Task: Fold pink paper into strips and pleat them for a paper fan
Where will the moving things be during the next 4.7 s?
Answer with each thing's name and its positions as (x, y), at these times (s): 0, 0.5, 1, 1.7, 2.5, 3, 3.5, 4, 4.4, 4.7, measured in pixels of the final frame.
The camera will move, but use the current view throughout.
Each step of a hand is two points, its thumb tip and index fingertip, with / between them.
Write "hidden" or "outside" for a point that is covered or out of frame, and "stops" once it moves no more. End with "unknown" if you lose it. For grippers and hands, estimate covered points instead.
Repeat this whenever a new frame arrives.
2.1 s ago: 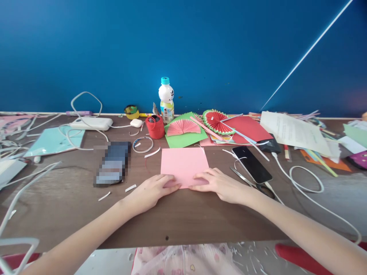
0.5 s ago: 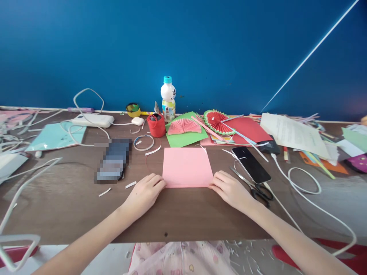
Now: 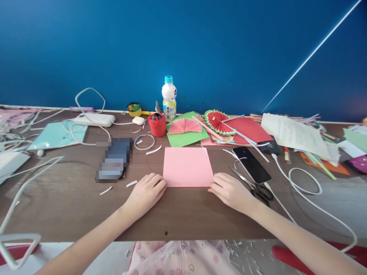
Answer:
left hand: (164, 184)/(162, 189) (164, 179)/(161, 185) (162, 180)/(163, 181) (179, 196)/(185, 184) (165, 191)/(170, 188) (166, 178)/(165, 183) (171, 179)/(173, 183) (181, 196)/(183, 179) (174, 191)/(178, 179) (164, 189)/(168, 183)
right hand: (211, 187)/(213, 191) (208, 182)/(211, 187) (207, 181)/(206, 180) (200, 189)/(190, 188) (210, 188)/(206, 188) (201, 181)/(206, 185) (200, 176)/(204, 182) (196, 185)/(186, 181) (209, 186)/(199, 181) (220, 187)/(207, 183)

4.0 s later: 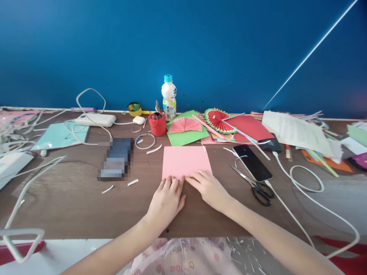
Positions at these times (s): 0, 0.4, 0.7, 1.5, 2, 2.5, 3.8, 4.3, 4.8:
left hand: (182, 194)/(184, 178) (175, 189)/(179, 178) (165, 187)/(168, 181) (170, 177)/(168, 181) (168, 173)/(169, 177) (170, 175)/(181, 173) (169, 177)/(169, 180) (169, 170)/(170, 173) (175, 176)/(183, 175)
right hand: (197, 183)/(186, 180) (210, 185)/(199, 180) (221, 185)/(208, 181) (202, 178)/(205, 182) (201, 173)/(204, 178) (201, 173)/(196, 171) (205, 176)/(208, 182) (203, 170)/(206, 175) (201, 174)/(186, 174)

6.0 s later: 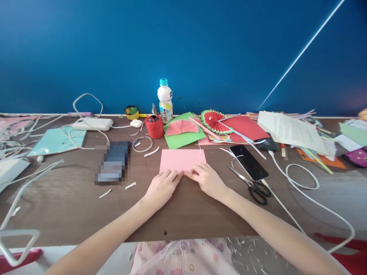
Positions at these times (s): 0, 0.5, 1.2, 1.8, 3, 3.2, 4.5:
left hand: (172, 180)/(181, 173) (168, 181)/(176, 173) (167, 168)/(170, 172) (174, 179)/(182, 171) (167, 167)/(169, 170) stops
right hand: (194, 176)/(184, 173) (202, 181)/(193, 177) (201, 170)/(199, 175) (197, 177)/(186, 170) (201, 167)/(200, 172) (200, 166)/(199, 170) (197, 164)/(198, 167)

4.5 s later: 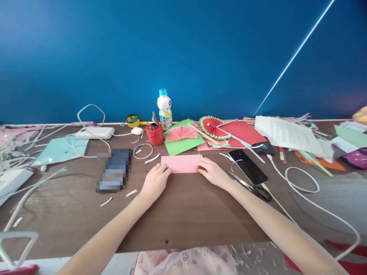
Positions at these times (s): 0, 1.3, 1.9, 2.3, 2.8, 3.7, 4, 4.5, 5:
left hand: (166, 173)/(169, 176) (164, 171)/(168, 174) (166, 166)/(170, 168) (166, 168)/(169, 171) (163, 167)/(168, 169) (163, 166)/(166, 168) (161, 167)/(165, 169) (163, 164)/(166, 166) (174, 171)/(175, 163)
right hand: (198, 170)/(198, 173) (198, 166)/(201, 158) (198, 164)/(198, 168) (198, 164)/(198, 167) (197, 162)/(198, 162) (198, 161)/(199, 161) (198, 163)/(199, 163) (198, 159)/(199, 159) (184, 168)/(176, 164)

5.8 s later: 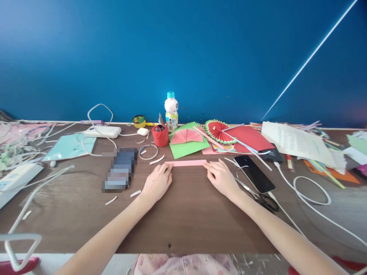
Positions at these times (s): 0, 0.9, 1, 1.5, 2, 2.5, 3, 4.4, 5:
thin white tape roll: (148, 152) (148, 152) (148, 152) (151, 149) (183, 137) (185, 137) (184, 136) (175, 146) (166, 139)
short translucent piece of tape: hidden hidden hidden hidden hidden hidden hidden (191, 138) (212, 137)
left hand: (170, 174)/(173, 165) (175, 176)/(176, 167) (173, 174)/(174, 165) (148, 157)/(150, 159) (184, 143)/(182, 145) (186, 142)/(189, 139) (186, 143)/(188, 140) (182, 146)/(182, 153) (169, 139)/(172, 146)
right hand: (210, 170)/(202, 166) (195, 165)/(194, 168) (190, 165)/(190, 167) (187, 163)/(190, 164) (189, 141)/(182, 128) (189, 140)/(186, 134) (189, 139)/(193, 136) (202, 130)/(201, 132) (214, 134)/(215, 137)

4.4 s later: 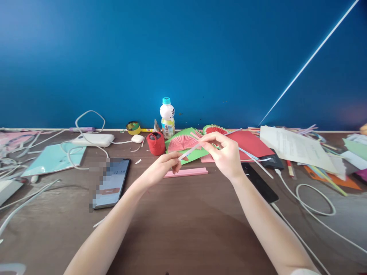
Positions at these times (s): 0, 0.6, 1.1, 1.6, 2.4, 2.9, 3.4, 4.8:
thin white tape roll: (172, 160) (162, 151) (157, 161) (148, 162) stops
short translucent piece of tape: (190, 151) (214, 153) (197, 170) (188, 174) (186, 168) (185, 170) (186, 168) (187, 173)
left hand: (180, 160)/(181, 168) (165, 151)/(169, 158) (157, 162)/(156, 164) (182, 162)/(184, 165) (180, 164)/(182, 169) (183, 161)/(181, 167) stops
right hand: (202, 142)/(201, 145) (217, 150)/(218, 152) (193, 161)/(194, 155) (185, 168)/(184, 155) (190, 164)/(192, 171) (189, 164)/(190, 174) (185, 163)/(189, 161) (193, 162)/(191, 165)

